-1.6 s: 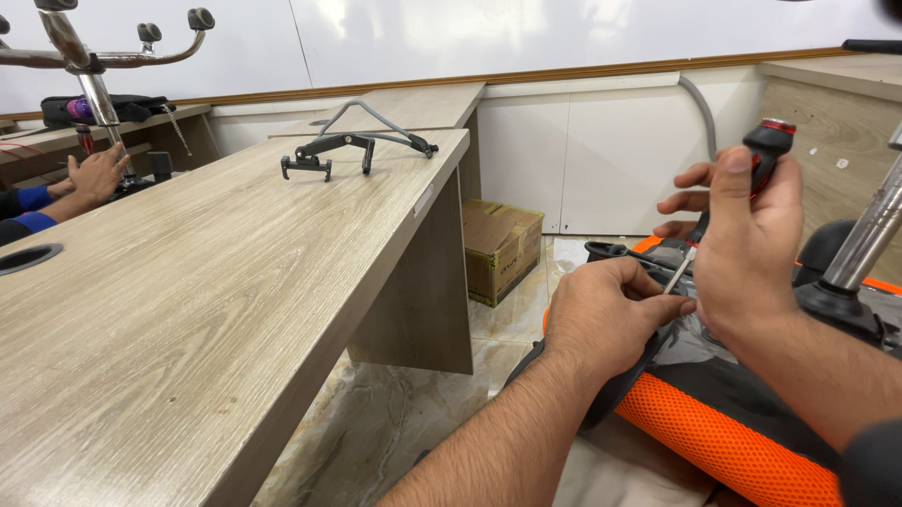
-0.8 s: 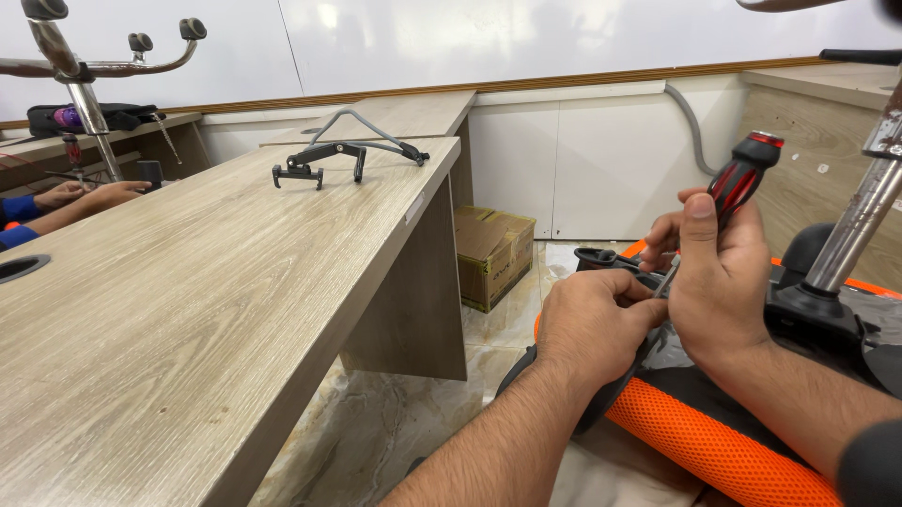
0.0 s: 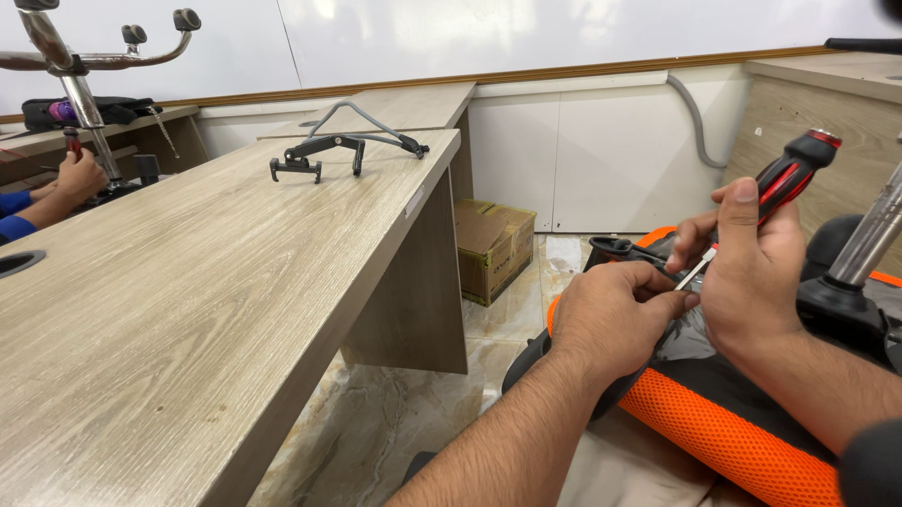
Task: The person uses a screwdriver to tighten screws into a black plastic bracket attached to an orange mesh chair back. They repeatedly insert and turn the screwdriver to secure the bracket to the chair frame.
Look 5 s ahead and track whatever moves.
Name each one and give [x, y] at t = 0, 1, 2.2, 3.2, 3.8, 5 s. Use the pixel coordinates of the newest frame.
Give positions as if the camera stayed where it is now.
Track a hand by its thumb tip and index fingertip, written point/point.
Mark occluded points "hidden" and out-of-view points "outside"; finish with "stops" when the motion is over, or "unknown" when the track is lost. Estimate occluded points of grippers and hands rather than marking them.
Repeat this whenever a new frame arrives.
red and black screwdriver: [757, 206] [718, 202] [702, 199] [714, 199] [681, 195] [706, 194]
left hand: [694, 304]/[672, 304] [678, 298]/[667, 300] [671, 288]/[663, 298] [677, 299]/[649, 302] [662, 297]/[639, 302] [660, 285]/[649, 290]
right hand: [747, 180]/[727, 195] [811, 108]/[730, 141] [818, 101]/[720, 142] [778, 99]/[727, 147] [756, 95]/[698, 136] [711, 120]/[715, 146]

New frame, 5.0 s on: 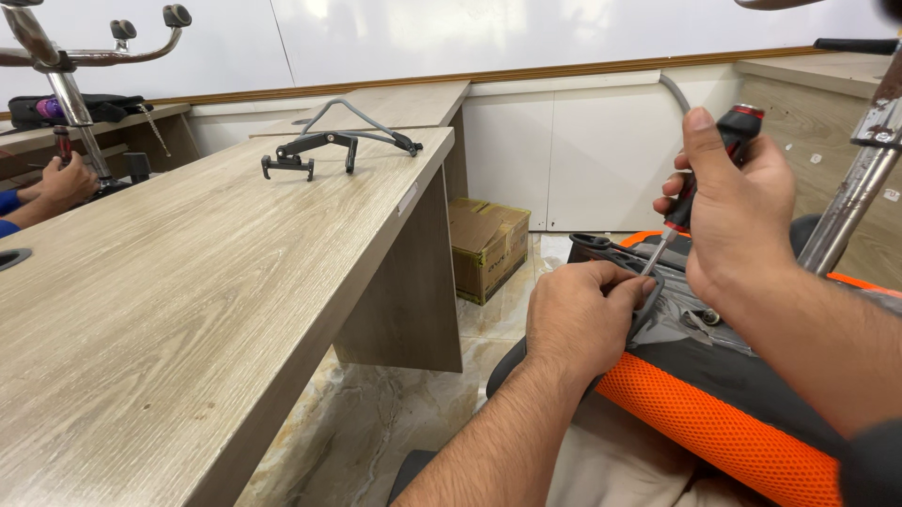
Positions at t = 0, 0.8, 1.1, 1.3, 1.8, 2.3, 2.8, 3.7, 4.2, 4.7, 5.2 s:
red and black screwdriver: [695, 193] [696, 190] [689, 181] [709, 185] [707, 189] [721, 191] [718, 192] [714, 186] [733, 191] [740, 195] [734, 188]
black plastic armrest bracket: [592, 380] [601, 365] [600, 358] [601, 359] [599, 374] [600, 377] [596, 377] [605, 355] [601, 346] stops
left hand: [649, 284]/[639, 289] [661, 297]/[630, 299] [666, 279]/[660, 277] [668, 290]/[651, 287] [662, 284]/[654, 281] [669, 288]/[661, 282] [666, 284]/[655, 280] [670, 282]/[652, 269] [672, 264]/[675, 256] [678, 269]/[666, 270] [688, 266]/[673, 260]
right hand: [699, 120]/[703, 146] [687, 188]/[669, 194] [686, 190]/[658, 189] [677, 195]/[667, 203] [700, 198]/[661, 206] [700, 200]/[674, 203] [693, 204]/[697, 184] [698, 201]/[670, 202] [709, 192]/[676, 202] [716, 193]/[691, 203] [708, 192]/[689, 177]

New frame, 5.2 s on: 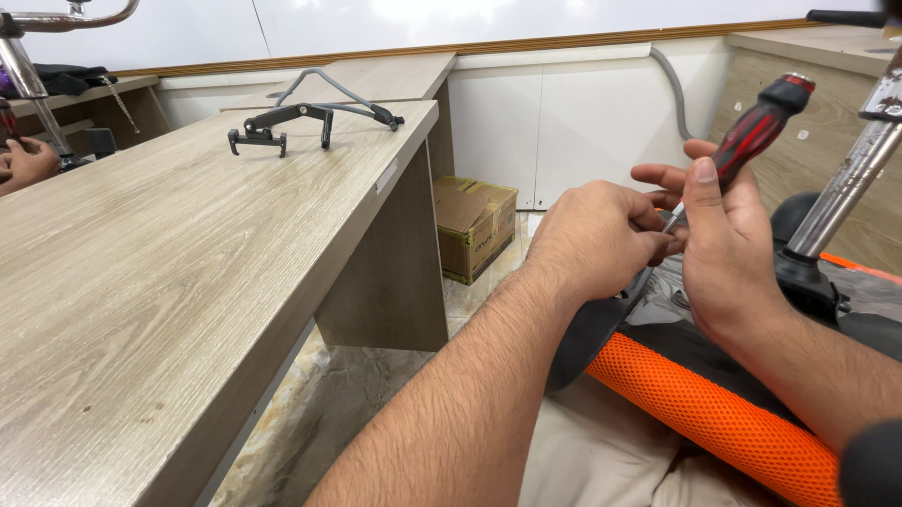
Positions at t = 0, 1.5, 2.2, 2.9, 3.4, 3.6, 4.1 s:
red and black screwdriver: [729, 161] [672, 146] [674, 143] [689, 147] [666, 143] [663, 147] [676, 146]
black plastic armrest bracket: [592, 327] [593, 331] [597, 336] [600, 339] [604, 333] [603, 333] [596, 344]
left hand: [678, 244]/[662, 237] [653, 236]/[649, 239] [651, 231]/[649, 240] [646, 236]/[647, 234] [653, 240]/[632, 239] [655, 243]/[636, 241] [653, 263]/[640, 251]
right hand: [702, 164]/[681, 149] [670, 165]/[644, 150] [666, 172]/[626, 180] [660, 181]/[646, 170] [663, 175]/[655, 177] [670, 175]/[645, 178] [684, 165]/[647, 173]

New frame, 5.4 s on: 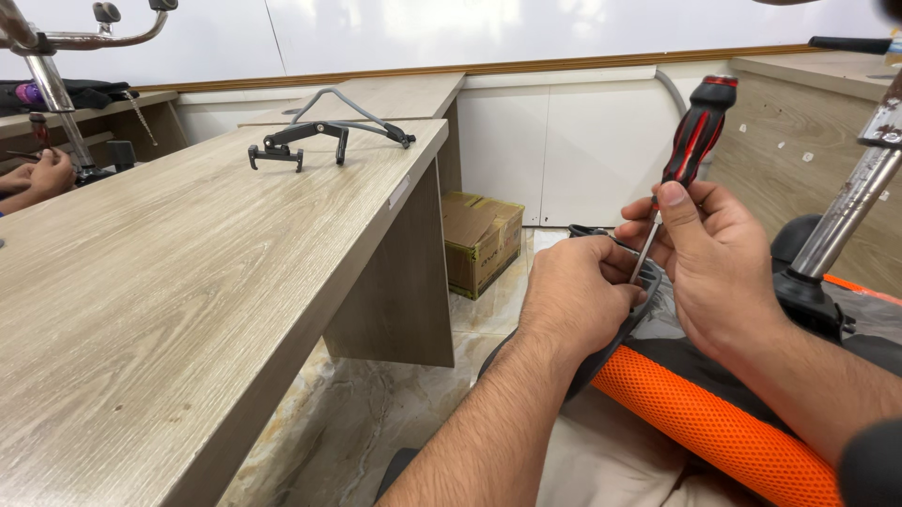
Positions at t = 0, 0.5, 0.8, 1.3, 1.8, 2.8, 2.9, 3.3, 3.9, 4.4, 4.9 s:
red and black screwdriver: [678, 175] [686, 180] [715, 187] [712, 185] [700, 182] [722, 187] stops
left hand: [639, 297]/[633, 274] [637, 309]/[630, 284] [643, 307]/[636, 282] [640, 309]/[620, 276] [645, 311]/[614, 279] [645, 306]/[621, 272] [639, 300]/[633, 269] [636, 300]/[634, 273] [639, 308]/[617, 277] stops
right hand: [674, 188]/[655, 191] [666, 195]/[659, 192] [683, 189]/[654, 199] [679, 192]/[675, 166] [681, 192]/[681, 175] [679, 193]/[704, 157] [686, 190]/[704, 156] [700, 189]/[698, 164] [703, 184]/[706, 155] [691, 186]/[688, 162] [697, 186]/[695, 165]

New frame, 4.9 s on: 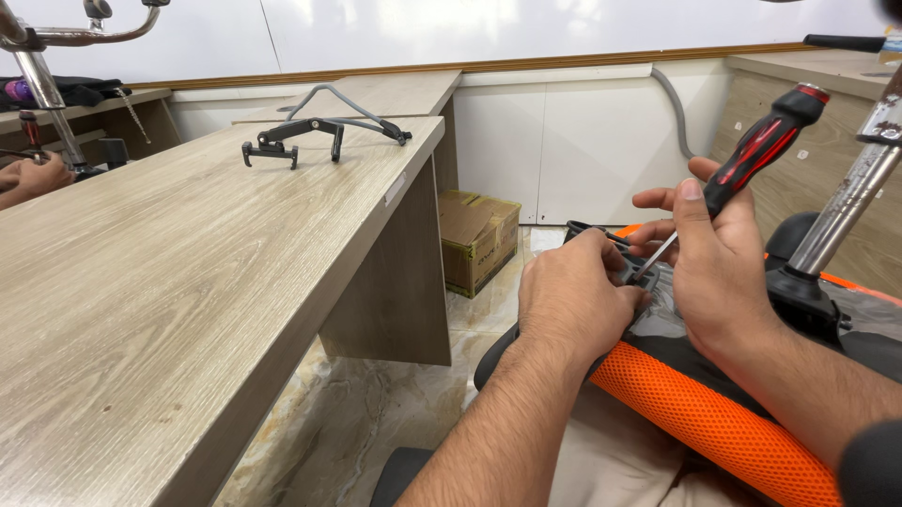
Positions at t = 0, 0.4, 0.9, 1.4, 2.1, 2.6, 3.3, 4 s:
red and black screwdriver: [726, 183] [732, 181] [727, 180] [735, 183] [741, 183] [750, 184] [777, 186] [771, 189]
left hand: [642, 304]/[613, 273] [643, 304]/[613, 278] [640, 305]/[610, 276] [644, 303]/[610, 267] [644, 288]/[633, 272] [655, 300]/[619, 280] [654, 303]/[618, 275] [649, 303]/[619, 271]
right hand: [695, 183]/[693, 163] [705, 177]/[706, 153] [694, 187]/[700, 158] [697, 184]/[693, 166] [710, 180]/[702, 165] [722, 176]/[716, 164] [763, 170]/[738, 170] [758, 172]/[733, 175]

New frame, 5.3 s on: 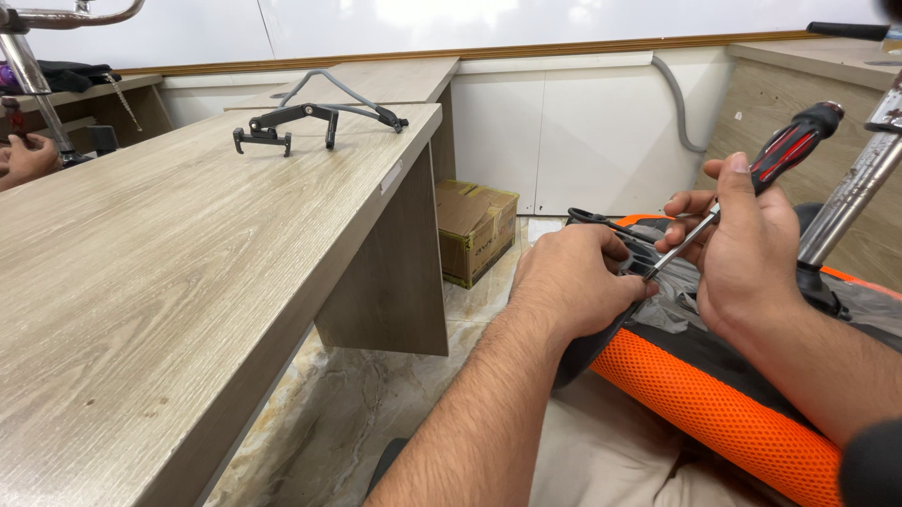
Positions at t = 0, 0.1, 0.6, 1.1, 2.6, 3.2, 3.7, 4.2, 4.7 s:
red and black screwdriver: [750, 184] [750, 185] [677, 247] [659, 251] [670, 255] [666, 260] [662, 258] [673, 249] [669, 249]
black plastic armrest bracket: [589, 346] [580, 352] [589, 352] [589, 353] [599, 343] [615, 305] [617, 304] [622, 298] [621, 293]
left hand: [650, 298]/[619, 262] [641, 290]/[626, 272] [652, 290]/[624, 283] [624, 295]/[615, 273] [603, 275]/[614, 272] [662, 340]/[620, 285] [640, 330]/[608, 282] [674, 333]/[613, 278] [664, 326]/[600, 285]
right hand: [742, 159]/[712, 171] [740, 158]/[712, 171] [626, 220]/[639, 242] [601, 270]/[627, 268] [616, 276]/[631, 274] [630, 281]/[614, 254] [606, 276]/[613, 258] [625, 272]/[627, 262] [616, 271]/[627, 269]

